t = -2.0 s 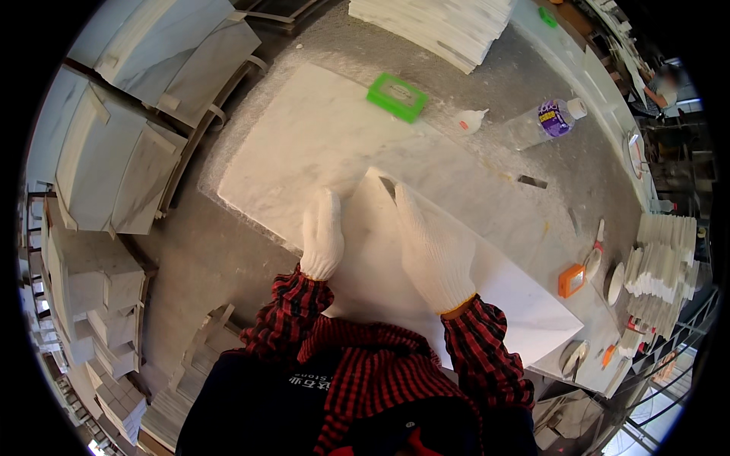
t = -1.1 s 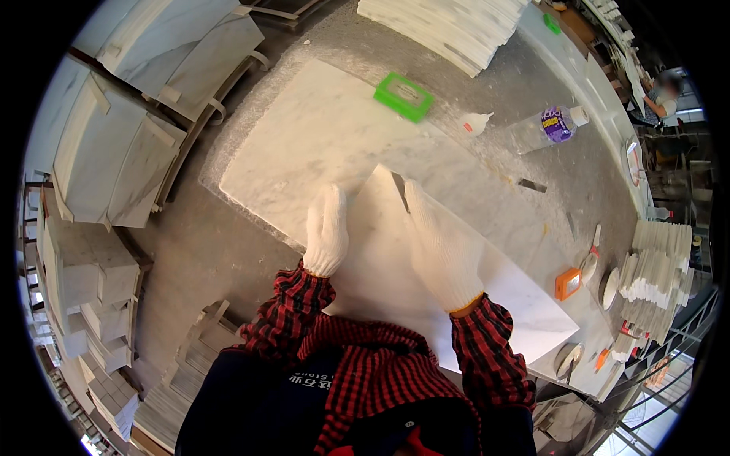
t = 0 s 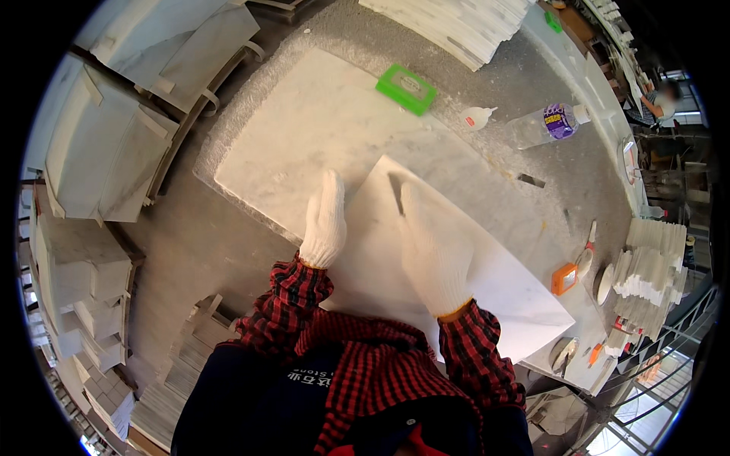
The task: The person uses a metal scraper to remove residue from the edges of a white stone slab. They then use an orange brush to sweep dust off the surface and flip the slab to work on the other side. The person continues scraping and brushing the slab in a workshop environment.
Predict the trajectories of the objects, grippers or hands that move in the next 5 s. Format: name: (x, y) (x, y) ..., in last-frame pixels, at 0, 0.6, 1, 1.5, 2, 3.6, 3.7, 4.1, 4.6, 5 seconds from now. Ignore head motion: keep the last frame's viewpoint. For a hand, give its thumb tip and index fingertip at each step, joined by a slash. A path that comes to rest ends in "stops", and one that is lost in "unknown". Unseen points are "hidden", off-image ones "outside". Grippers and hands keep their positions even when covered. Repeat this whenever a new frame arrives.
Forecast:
white marble slab: (428, 279) (434, 274) (425, 270) (424, 271) (423, 274) (441, 278) (441, 277) (441, 286) (441, 274) (443, 284)
flat metal scraper blade: (397, 192) (443, 195) (396, 150) (345, 174) (342, 178) (499, 201) (498, 204) (440, 253) (556, 311) (567, 342)
left hand: (336, 203)/(331, 177) (369, 193)/(370, 190) (376, 200)/(365, 198) (365, 212)/(359, 198) (364, 213)/(358, 200) (360, 181)/(359, 198) (357, 179)/(358, 197) (389, 186)/(367, 176) (340, 144)/(330, 149) (343, 159)/(334, 157)
right hand: (406, 240)/(405, 200) (459, 220)/(456, 198) (422, 151)/(414, 154) (364, 157)/(358, 173) (363, 160)/(359, 175) (498, 226)/(502, 213) (501, 232)/(506, 216) (433, 275)/(447, 243) (546, 321)/(554, 319) (567, 344)/(574, 346)

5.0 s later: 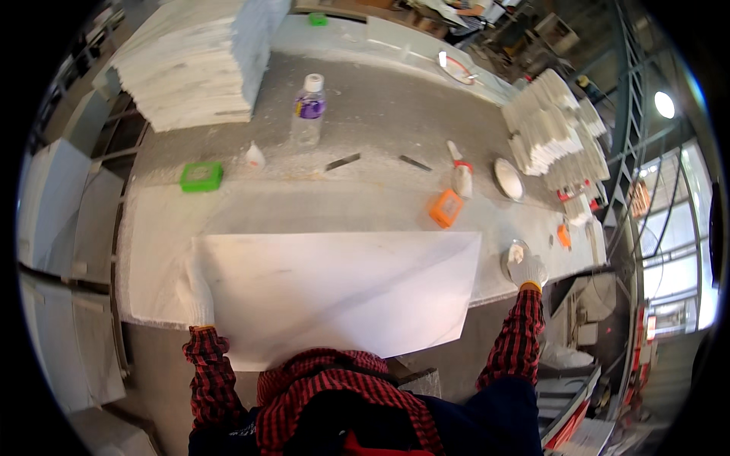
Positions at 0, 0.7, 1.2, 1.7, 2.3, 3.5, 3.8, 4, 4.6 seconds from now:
white marble slab: (336, 294) (293, 297) (274, 290) (270, 293) (278, 291) (297, 308) (298, 299) (295, 298) (303, 293)
orange brush block: (446, 207) (343, 200) (234, 225) (205, 222) (278, 213) (301, 199) (301, 199) (301, 199) (243, 220)
left hand: (192, 252)/(196, 253) (232, 265)/(223, 270) (234, 266)/(221, 268) (234, 263)/(221, 266) (230, 262)/(222, 264) (229, 265)/(222, 261) (234, 266)/(223, 262) (231, 268)/(223, 261) (226, 265)/(222, 262)
right hand: (516, 257)/(527, 252) (358, 207)/(340, 185) (239, 233)/(227, 213) (221, 232)/(206, 211) (283, 218)/(269, 196) (209, 270)/(190, 239) (268, 257)/(257, 221) (367, 227)/(362, 199) (248, 234)/(234, 208)

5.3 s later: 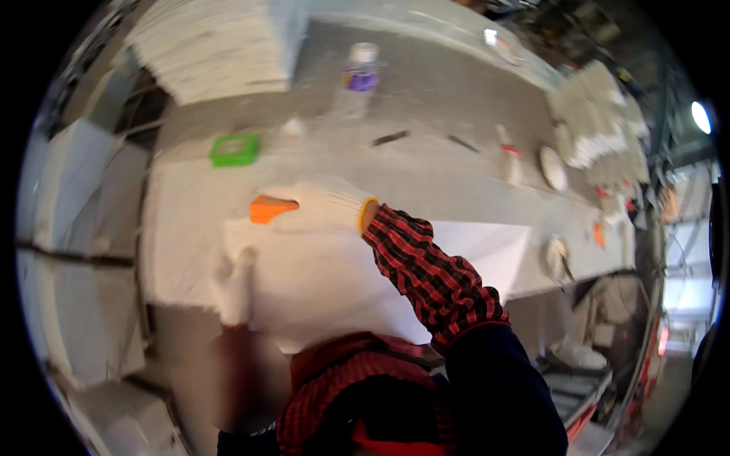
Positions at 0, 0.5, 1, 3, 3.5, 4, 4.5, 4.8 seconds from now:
white marble slab: (365, 279) (383, 276) (395, 273) (362, 275) (357, 325) (398, 243) (405, 201) (401, 199)
orange brush block: (271, 209) (380, 196) (461, 190) stops
left hand: (247, 249)/(241, 243) (242, 245)/(237, 238) (234, 244)/(230, 240) (149, 227)/(170, 190) (136, 294)/(169, 254) (118, 192)/(142, 146) (127, 165)/(129, 141) (119, 172)/(115, 150)
right hand: (284, 221)/(279, 195) (415, 192)/(425, 175) (518, 239)/(535, 228) unknown

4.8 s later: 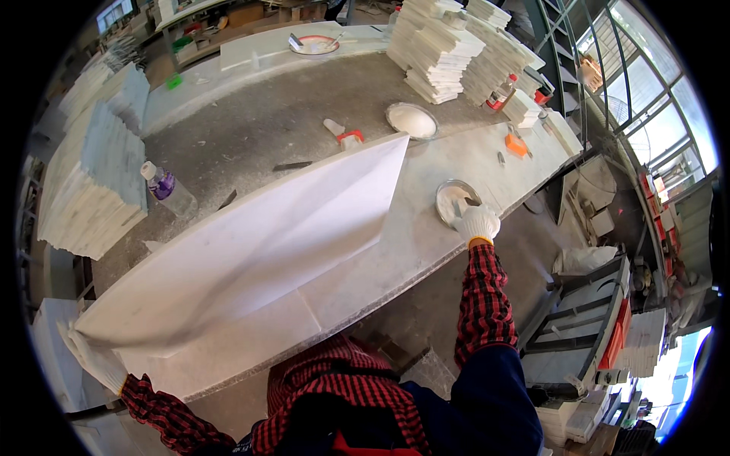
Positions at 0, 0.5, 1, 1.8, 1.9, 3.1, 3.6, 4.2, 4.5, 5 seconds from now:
white marble slab: (262, 249) (260, 259) (157, 327) (155, 366) (145, 374) (151, 376) (158, 361) (142, 361) stops
flat metal scraper blade: (457, 209) (470, 196) (268, 199) (87, 346) (94, 346) (97, 354) (91, 363) (95, 367) (86, 356) (86, 351)
left hand: (71, 331)/(66, 319) (83, 346)/(73, 331) (103, 342)/(89, 309) (130, 354)/(132, 334) (126, 362)/(128, 341) (130, 362)/(135, 342) (137, 357)/(142, 343) (124, 353)/(134, 339) stops
right hand: (458, 212)/(471, 214) (476, 202)/(480, 201) (301, 231)/(310, 179) (101, 364)/(103, 341) (109, 363)/(112, 341) (112, 368)/(114, 345) (101, 372)/(99, 354) (99, 370)/(100, 347) stops

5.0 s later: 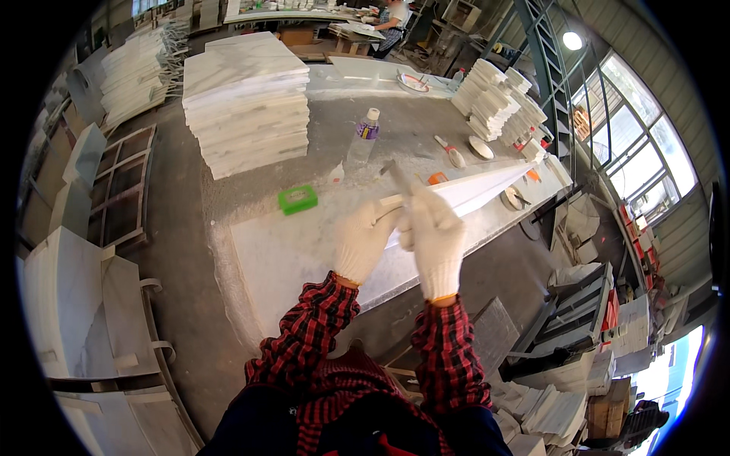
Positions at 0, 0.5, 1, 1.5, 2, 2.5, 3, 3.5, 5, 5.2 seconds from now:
white marble slab: (456, 197) (446, 193) (446, 188) (424, 200) (423, 201) (443, 197) (447, 185) (427, 199) (406, 262) (380, 282)
flat metal scraper blade: (398, 179) (349, 183) (344, 183) (431, 159) (403, 160) (444, 181) (529, 212) (511, 201) hidden hidden
left hand: (392, 216)/(392, 203) (379, 212)/(376, 200) (382, 204)/(387, 195) (390, 214)/(384, 204) (391, 218)/(386, 208) (392, 191)/(391, 174) (342, 155)/(331, 150) (295, 167)/(281, 164) (300, 326)/(307, 308) (299, 358)/(308, 344)
right hand: (410, 203)/(403, 187) (385, 201)/(377, 188) (373, 195)/(366, 186) (448, 180)/(443, 162) (425, 174)/(420, 152) (454, 201)/(444, 193) (526, 216)/(524, 223) (515, 204)/(518, 202) (523, 248)/(517, 247) (504, 289)/(499, 292)

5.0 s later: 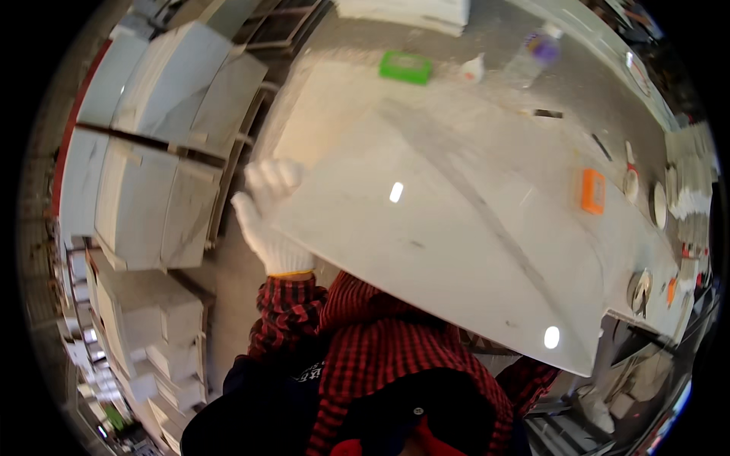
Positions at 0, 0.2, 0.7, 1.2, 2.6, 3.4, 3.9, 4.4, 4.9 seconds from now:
white marble slab: (456, 228) (430, 225) (438, 220) (446, 221) (469, 245) (458, 223) (465, 229) stops
left hand: (231, 191)/(258, 178) (266, 224)/(280, 218) (276, 239)/(291, 222) (310, 242)/(323, 239) (299, 218)/(302, 216) (302, 224)/(313, 223) (297, 224)/(308, 222) (299, 225)/(309, 225) (320, 233)/(300, 219)
right hand: (594, 349)/(593, 340) (538, 361)/(535, 356) (503, 370)/(494, 367) (522, 358)/(513, 356) (552, 336)/(541, 322) (389, 205)/(413, 168) (587, 248)/(610, 249) (550, 327)/(542, 321) (554, 326)/(542, 316)

